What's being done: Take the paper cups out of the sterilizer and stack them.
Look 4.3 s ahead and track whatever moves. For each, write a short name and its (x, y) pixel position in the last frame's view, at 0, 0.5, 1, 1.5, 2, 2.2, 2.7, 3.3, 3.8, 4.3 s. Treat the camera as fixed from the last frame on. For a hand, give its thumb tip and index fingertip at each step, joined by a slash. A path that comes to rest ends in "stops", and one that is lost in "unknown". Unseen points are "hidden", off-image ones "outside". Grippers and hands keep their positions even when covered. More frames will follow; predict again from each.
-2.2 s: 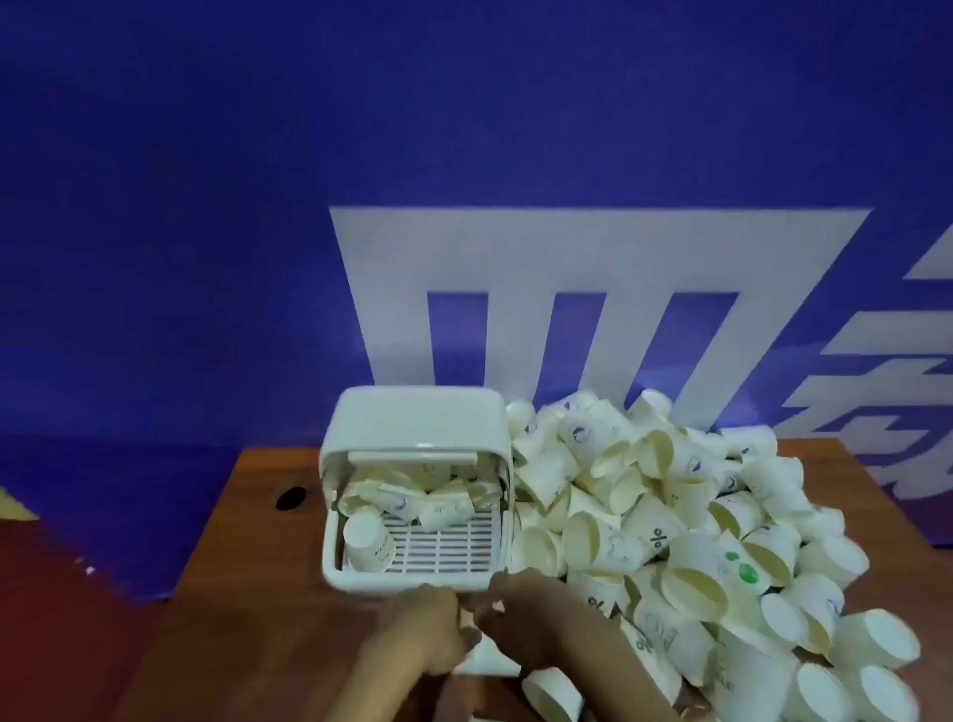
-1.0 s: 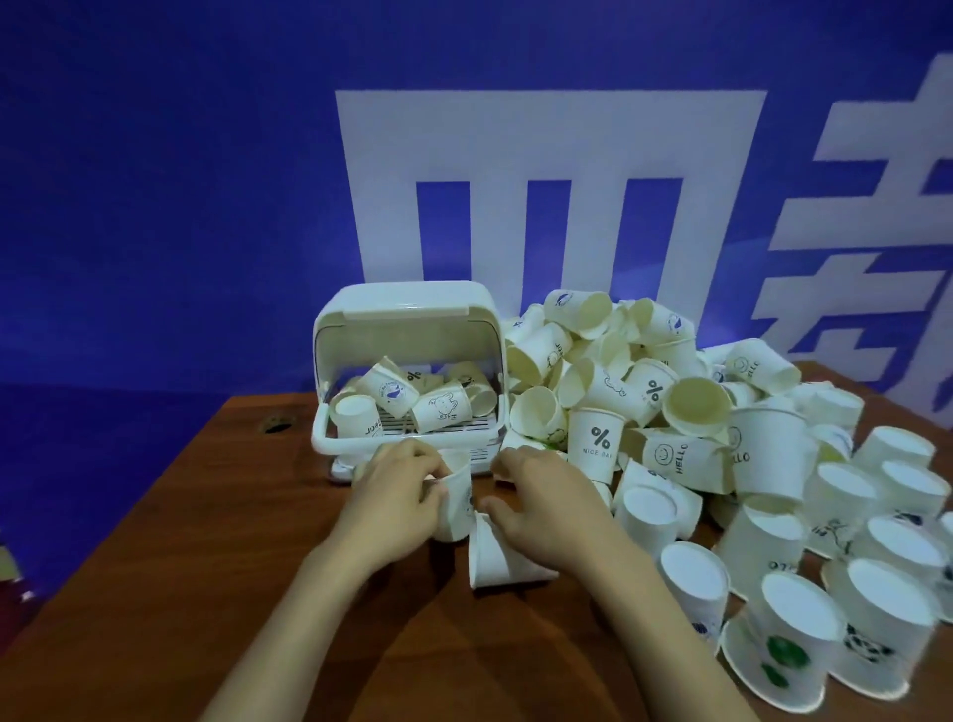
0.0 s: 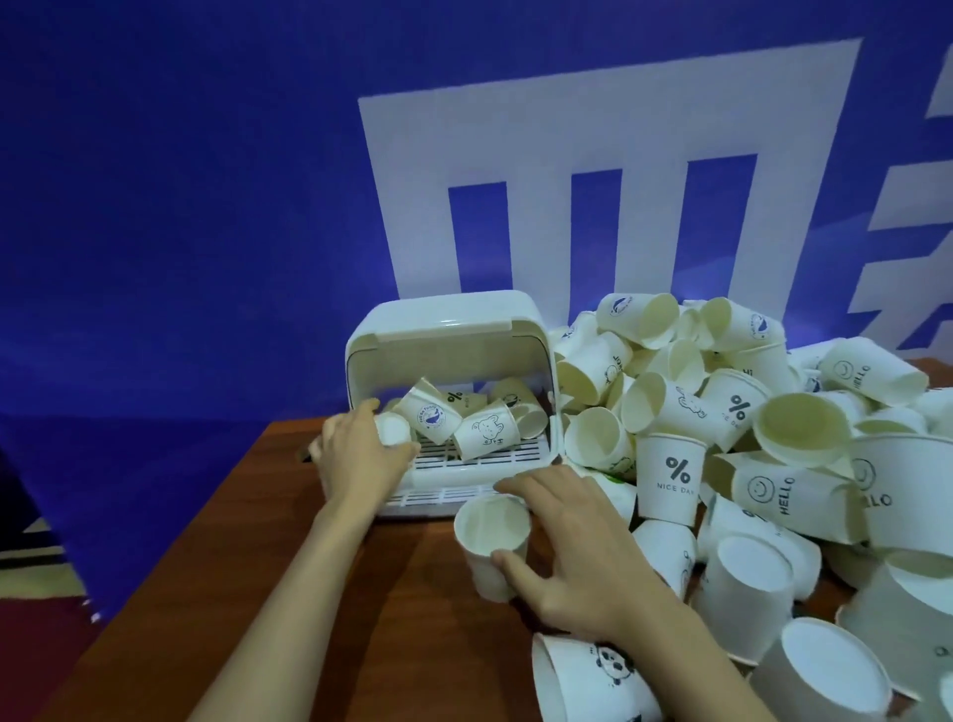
white paper cup with blue whale logo: (493, 546) (496, 561) (496, 561) (482, 561) (494, 574) (492, 566) (494, 556) (494, 568) (492, 563) (492, 551)
white paper cup with bear print: (392, 435) (490, 452) (513, 465) (476, 488) (479, 506) (494, 510) (495, 508) (492, 529) hidden hidden
white paper cup with blue whale logo: (429, 411) (429, 411) (429, 411) (429, 411) (429, 411) (429, 411) (454, 385) (476, 475) (490, 504) (490, 498)
white paper cup with cartoon dog print: (487, 432) (487, 432) (487, 432) (487, 432) (487, 432) (487, 432) (487, 432) (487, 432) (487, 432) (509, 418)
left hand: (418, 439)/(372, 400) (457, 469)/(464, 455) (458, 501)/(447, 458) (429, 505)/(452, 481) (418, 482)/(429, 471) (400, 418)/(397, 404) (427, 394)/(436, 374) (469, 447)/(487, 453) (454, 407)/(466, 411) (506, 449)/(493, 405)
right hand: (493, 556)/(493, 490) (508, 480)/(548, 431) (516, 469)/(554, 420) (485, 527)/(492, 485) (483, 525)/(495, 481) (481, 548)/(509, 521) (475, 549)/(498, 448) (477, 564)/(523, 419) (483, 546)/(498, 487) (481, 552)/(493, 475)

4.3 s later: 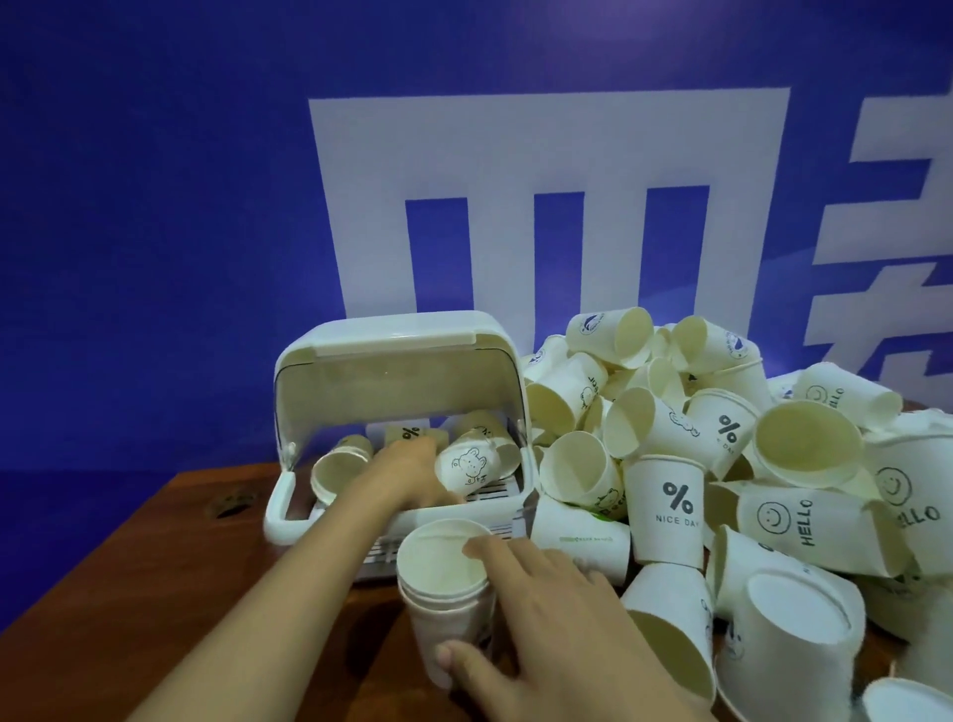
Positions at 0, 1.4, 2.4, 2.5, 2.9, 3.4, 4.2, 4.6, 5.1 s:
white paper cup with blue whale logo: (447, 640) (447, 650) (428, 643) (428, 647) (437, 652) (429, 670) (420, 648) (443, 648) (452, 641)
white paper cup with cartoon dog print: (468, 464) (427, 613) (358, 584) (355, 591) (392, 587) hidden hidden hidden hidden
white paper cup with bear print: (341, 470) (337, 497) (342, 466) (349, 452) (402, 455) (407, 529) (437, 523) (436, 548) (454, 541)
left hand: (464, 504)/(448, 451) (380, 480)/(371, 455) (311, 468)/(315, 455) (332, 459)/(321, 436) (423, 367)/(391, 430) (458, 508)/(380, 521) (442, 500)/(444, 508) (423, 542)/(433, 513) (429, 467)/(431, 470)
right hand: (431, 643)/(449, 531) (443, 636)/(450, 534) (433, 647)/(440, 527) (425, 636)/(444, 527) (440, 589)/(472, 534) (418, 629)/(468, 488) (429, 585)/(451, 504) (442, 589)/(452, 493) (421, 589)/(462, 518)

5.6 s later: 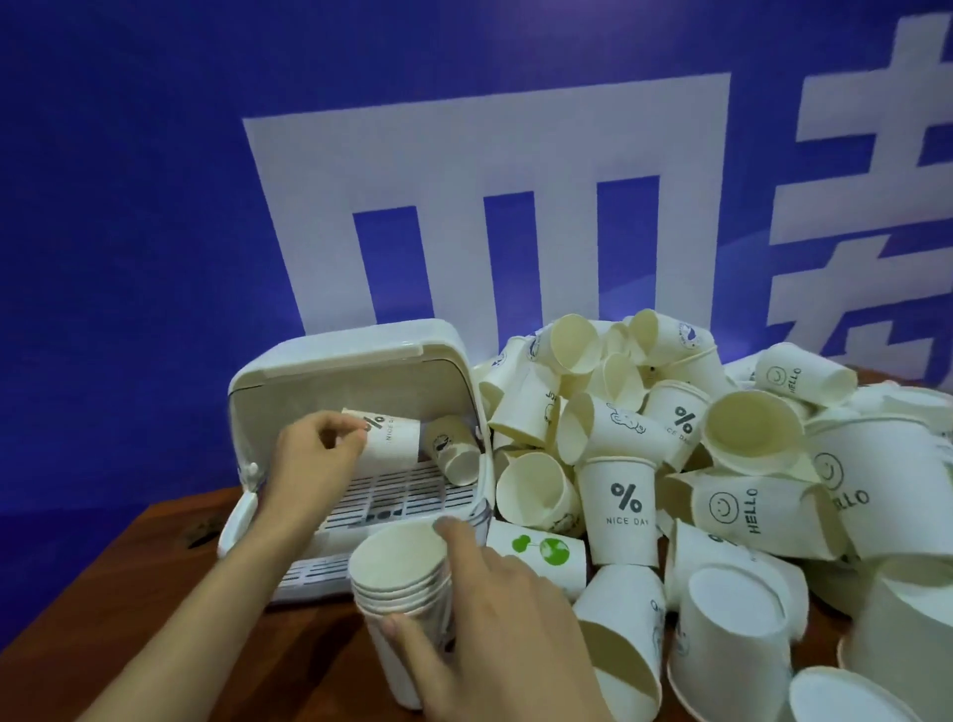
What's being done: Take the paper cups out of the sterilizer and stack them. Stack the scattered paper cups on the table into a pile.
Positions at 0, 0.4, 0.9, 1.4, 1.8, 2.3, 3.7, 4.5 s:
white paper cup with blue whale logo: (405, 655) (398, 647) (374, 647) (356, 657) (373, 646) (370, 655) outside outside
white paper cup with percent sign: (381, 444) (387, 501) (395, 541) (351, 561) (358, 557) hidden hidden hidden
white paper cup with blue whale logo: (451, 450) (451, 450) (451, 450) (451, 450) (446, 452) (343, 515) (387, 618) hidden
white paper cup with panda print: outside outside outside hidden hidden hidden outside (355, 585)
left hand: (364, 436)/(364, 421) (371, 479)/(402, 471) (403, 515)/(413, 514) (388, 444)/(390, 453) (432, 443)/(422, 434) (322, 484)/(339, 467) outside/(413, 602) outside/(429, 610)
right hand: (377, 605)/(423, 498) (381, 619)/(470, 465) (374, 617)/(408, 484) (357, 641)/(366, 517) (368, 633)/(368, 513) (381, 625)/(385, 514) outside (402, 609)/(424, 537)

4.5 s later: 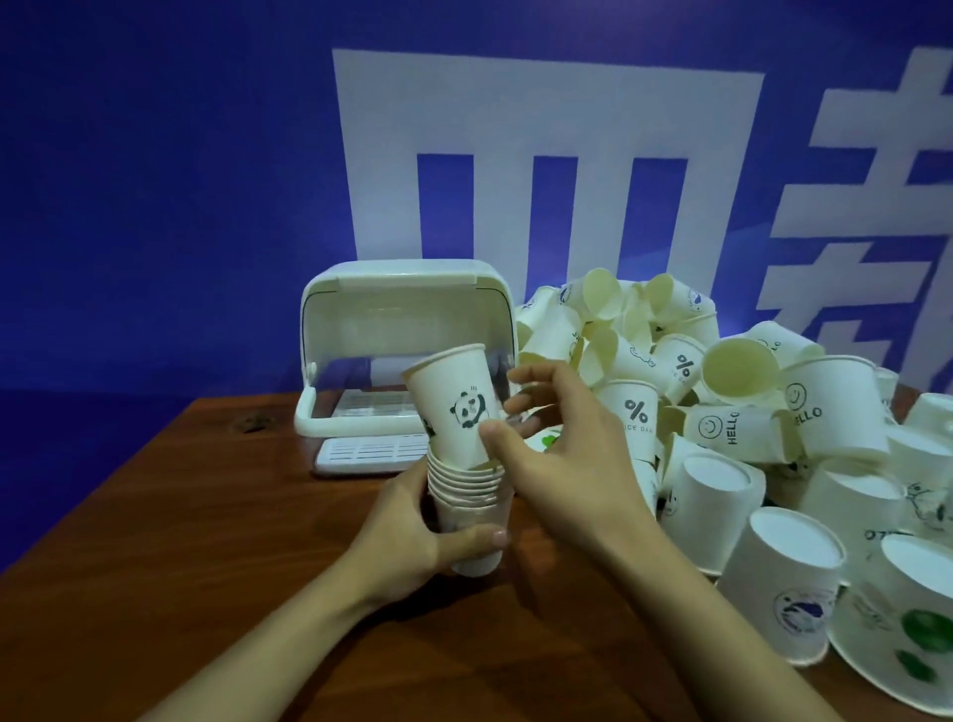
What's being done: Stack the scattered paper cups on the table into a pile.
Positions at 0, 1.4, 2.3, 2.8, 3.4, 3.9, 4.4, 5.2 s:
white paper cup with blue whale logo: (474, 536) (479, 535) (481, 536) (483, 534) (446, 514) (448, 511) (450, 509) (460, 521)
white paper cup with panda print: (456, 405) (469, 438) (466, 447) hidden hidden hidden hidden hidden
white paper cup with HELLO smiley: hidden (606, 512) (503, 381) (477, 413) (437, 414) (440, 413) (441, 411) hidden
white paper cup with green leaf print: (545, 441) (545, 441) (545, 441) (545, 441) (545, 441) (545, 441) (529, 480) (449, 365)
left hand: (505, 531)/(484, 456) (510, 534)/(493, 469) (510, 530)/(487, 461) (503, 528)/(490, 466) (476, 495)/(458, 456) (483, 496)/(459, 459) (485, 495)/(458, 453) (490, 511)/(473, 453)
right hand: (488, 426)/(507, 379) (639, 517)/(575, 457) (502, 384)/(516, 368) (503, 421)/(506, 377) (521, 449)/(503, 394) (541, 448)/(522, 356) (525, 532)/(524, 452) (471, 397)/(471, 370)

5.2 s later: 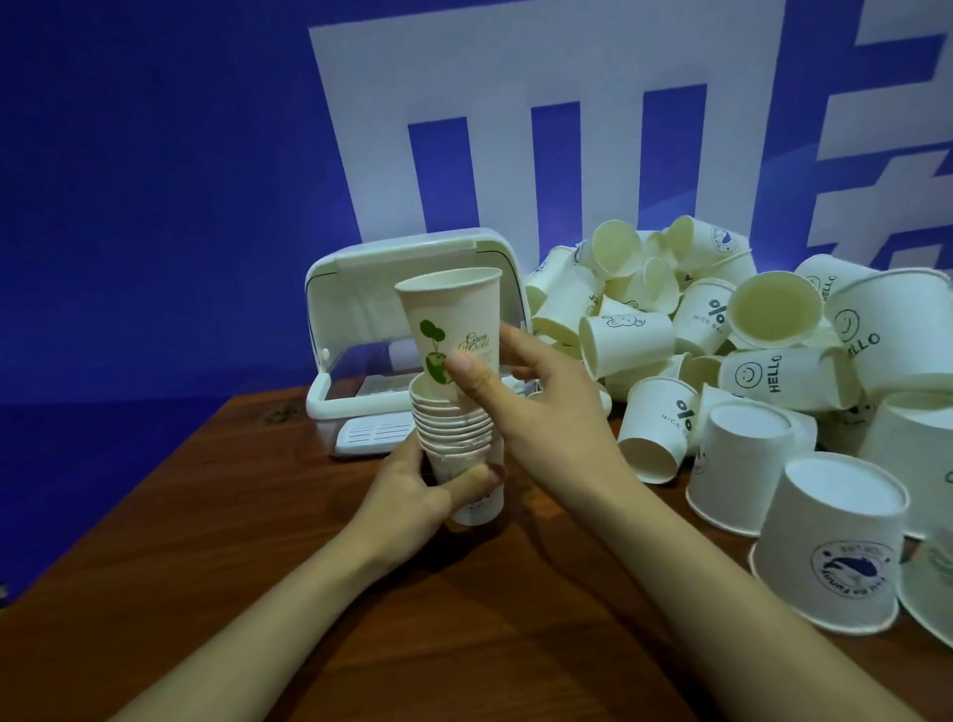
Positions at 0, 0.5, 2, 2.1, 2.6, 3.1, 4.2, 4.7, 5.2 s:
white paper cup with blue whale logo: (469, 488) (468, 489) (487, 501) (491, 504) (489, 505) (492, 502) stops
white paper cup with green leaf print: (453, 333) (463, 370) hidden hidden hidden hidden hidden hidden hidden
white paper cup with cartoon dog print: (627, 342) (627, 342) (521, 326) (516, 330) (470, 382) (476, 383) hidden hidden hidden
white paper cup with blue whale logo: (740, 464) (740, 464) (740, 464) (740, 464) (740, 464) hidden (464, 335) (478, 371) (480, 377)
left hand: (497, 475)/(482, 419) (501, 473)/(480, 430) (518, 486)/(500, 430) (521, 489)/(507, 432) (519, 486)/(506, 439) (521, 494)/(508, 435) (518, 487)/(506, 444) (514, 492)/(503, 441) (527, 494)/(512, 435)
right hand: (451, 349)/(460, 327) (477, 368)/(490, 293) (514, 347)/(603, 279) (500, 352)/(608, 266) (481, 385)/(482, 359) (649, 419)/(685, 343) (478, 366)/(507, 369) (492, 408)/(501, 338) (751, 514)/(764, 387)

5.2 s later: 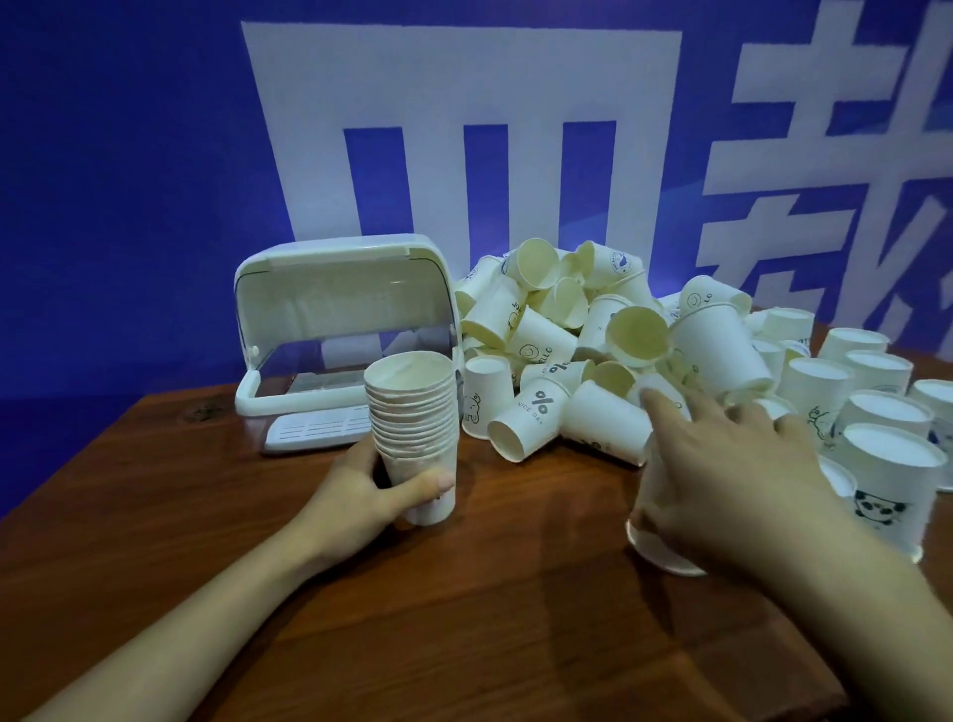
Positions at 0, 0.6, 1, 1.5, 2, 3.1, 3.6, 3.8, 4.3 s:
white paper cup with blue whale logo: (673, 506) (390, 299) (400, 352) (411, 362) (410, 362) (409, 363) hidden hidden hidden
white paper cup with percent sign: (529, 418) (529, 418) (529, 418) (529, 418) (497, 438) (422, 275) (370, 304) (377, 332) (388, 356)
right hand: (626, 485)/(640, 384) (386, 326)/(447, 312) (449, 352)/(465, 346) (527, 447)/(494, 363) (479, 420)/(506, 401) (442, 270)/(468, 234) (398, 320)/(406, 295) (408, 343)/(384, 340) (429, 363)/(398, 357)

